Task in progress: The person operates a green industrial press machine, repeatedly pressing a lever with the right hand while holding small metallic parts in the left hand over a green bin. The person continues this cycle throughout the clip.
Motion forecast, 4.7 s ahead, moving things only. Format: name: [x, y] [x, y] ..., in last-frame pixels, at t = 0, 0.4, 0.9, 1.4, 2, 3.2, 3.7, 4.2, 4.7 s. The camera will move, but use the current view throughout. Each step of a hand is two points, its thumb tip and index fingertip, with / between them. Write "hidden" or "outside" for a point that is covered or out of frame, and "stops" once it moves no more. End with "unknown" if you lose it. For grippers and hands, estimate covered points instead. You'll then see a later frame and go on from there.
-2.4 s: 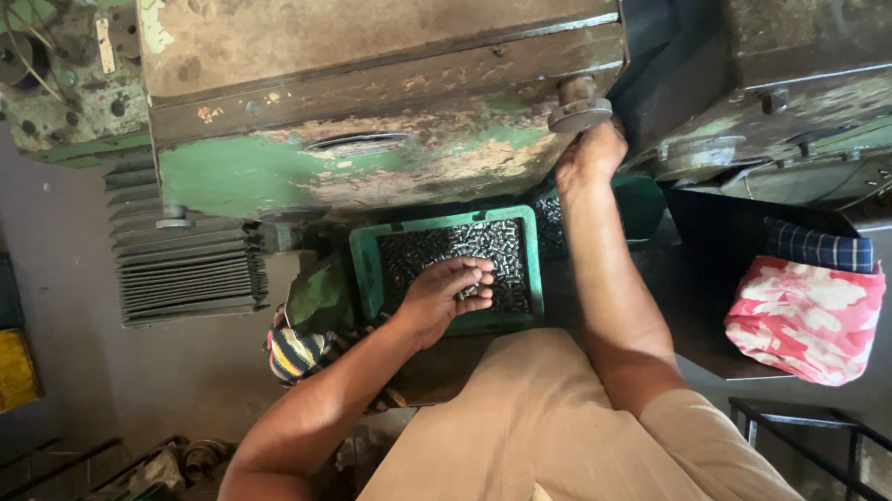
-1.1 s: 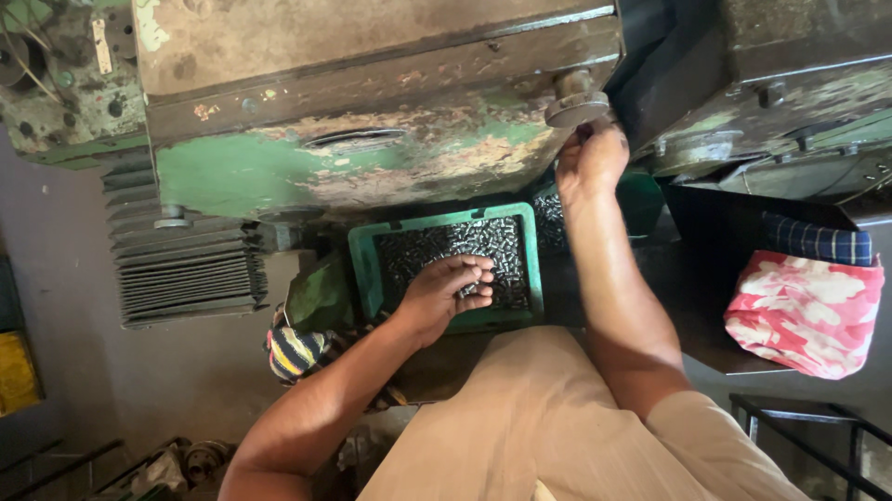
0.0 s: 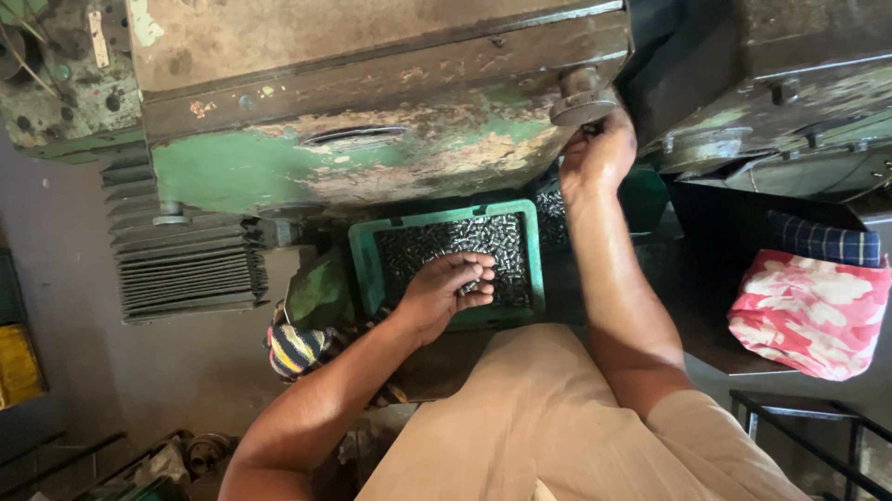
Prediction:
right hand: [613, 104]/[598, 84] [599, 106]/[598, 93] [594, 92]/[593, 85] [597, 89]/[594, 82] [600, 92]/[593, 84] [606, 105]/[594, 91] [606, 99]/[603, 81] [604, 94]/[599, 85] [604, 92]/[598, 83]

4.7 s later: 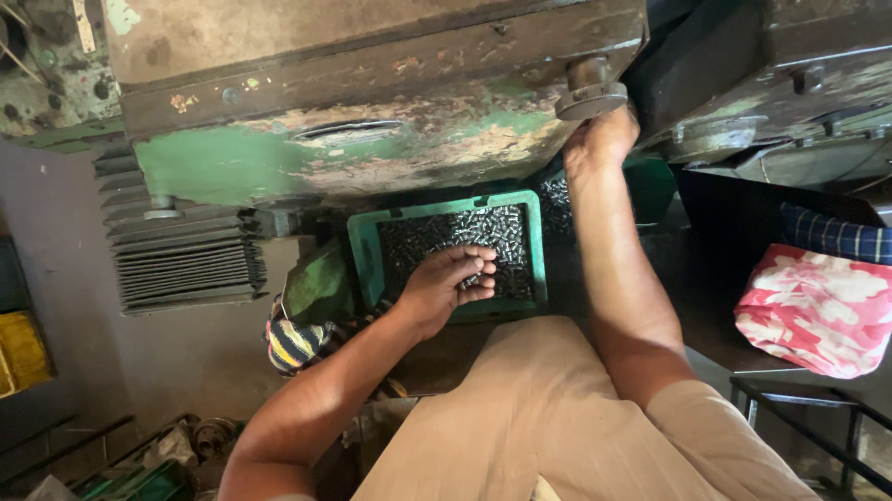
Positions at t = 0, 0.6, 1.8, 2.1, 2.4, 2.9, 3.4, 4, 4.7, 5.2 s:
right hand: [609, 78]/[603, 68] [609, 81]/[601, 71] [612, 96]/[603, 75] [620, 93]/[601, 76] [615, 95]/[603, 73] [607, 90]/[603, 64] [602, 89]/[598, 70] [603, 76]/[600, 66] [601, 77]/[597, 68] [608, 81]/[601, 68]

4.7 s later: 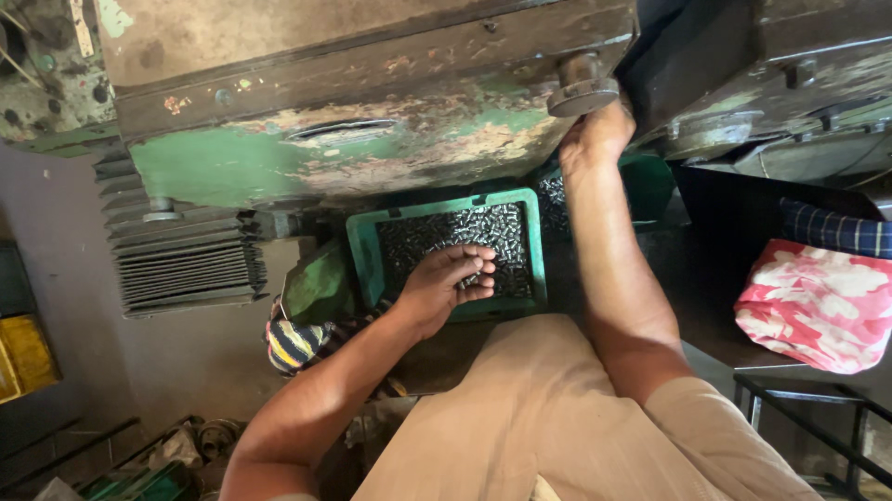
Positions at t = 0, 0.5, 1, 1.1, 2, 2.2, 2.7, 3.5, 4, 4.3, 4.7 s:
handful of small metal pins: [468, 280] [470, 280] [470, 280] [470, 279] [470, 279] [470, 279] [471, 278] [442, 258] [434, 257] [440, 256] [456, 261]
right hand: [600, 75]/[596, 66] [607, 79]/[599, 66] [602, 94]/[596, 71] [604, 92]/[599, 72] [609, 81]/[608, 68] [601, 77]/[599, 67] [605, 74]/[600, 76] [606, 77]/[600, 62] [599, 84]/[595, 75] [601, 79]/[595, 67] [605, 92]/[595, 89]

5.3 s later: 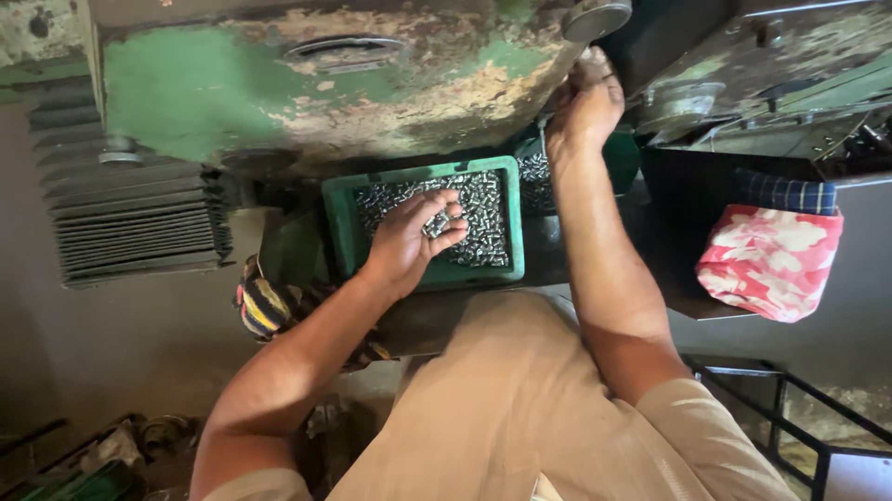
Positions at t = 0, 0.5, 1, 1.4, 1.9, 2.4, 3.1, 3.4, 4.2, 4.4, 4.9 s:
handful of small metal pins: [438, 224] [439, 225] [429, 224] [416, 215] [379, 198] [384, 195] [422, 208] [508, 196] [572, 111] [568, 90] [569, 81]
left hand: [438, 202]/[452, 197] [439, 202]/[456, 200] [420, 196]/[443, 201] [403, 187]/[425, 190] [362, 170]/[387, 170] [366, 167]/[391, 168] [413, 181]/[432, 184] [514, 189]/[520, 180] [425, 317]/[412, 294] stops
right hand: [585, 51]/[589, 41] [589, 43]/[588, 35] [589, 48]/[588, 37] [589, 53]/[590, 38] [578, 63]/[581, 42] [579, 61]/[585, 38] [571, 99]/[572, 92] [537, 164]/[514, 166] [576, 94]/[578, 73] [584, 58]/[580, 49] [582, 53]/[579, 38]

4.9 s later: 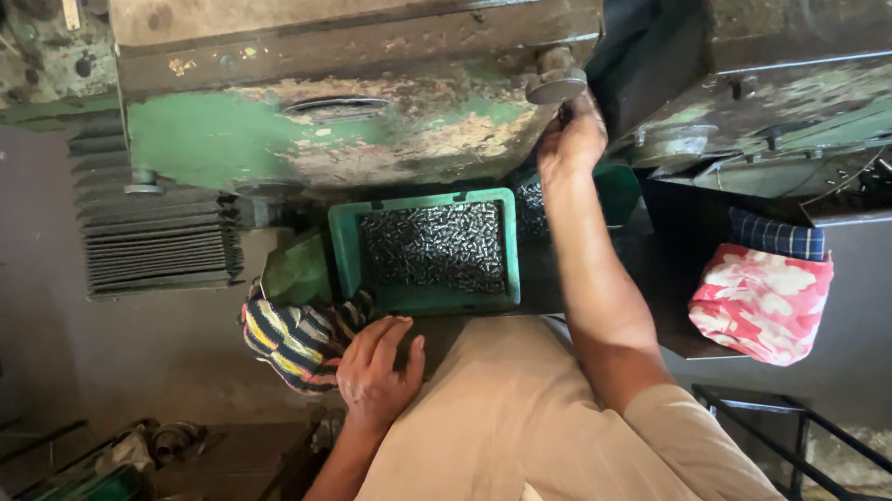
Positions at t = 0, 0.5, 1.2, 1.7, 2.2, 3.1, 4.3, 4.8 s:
left hand: [417, 335]/[406, 320] [416, 333]/[403, 317] [418, 331]/[409, 325] [448, 334]/[440, 321] [512, 271]/[517, 233] [517, 261]/[524, 197] [516, 273]/[524, 201] [521, 275]/[527, 204]
right hand: [576, 89]/[573, 75] [576, 85]/[571, 72] [579, 90]/[574, 77] [576, 91]/[569, 80] [592, 99]/[580, 97] [596, 91]/[594, 90] [585, 89]/[585, 81] [581, 96]/[581, 91]

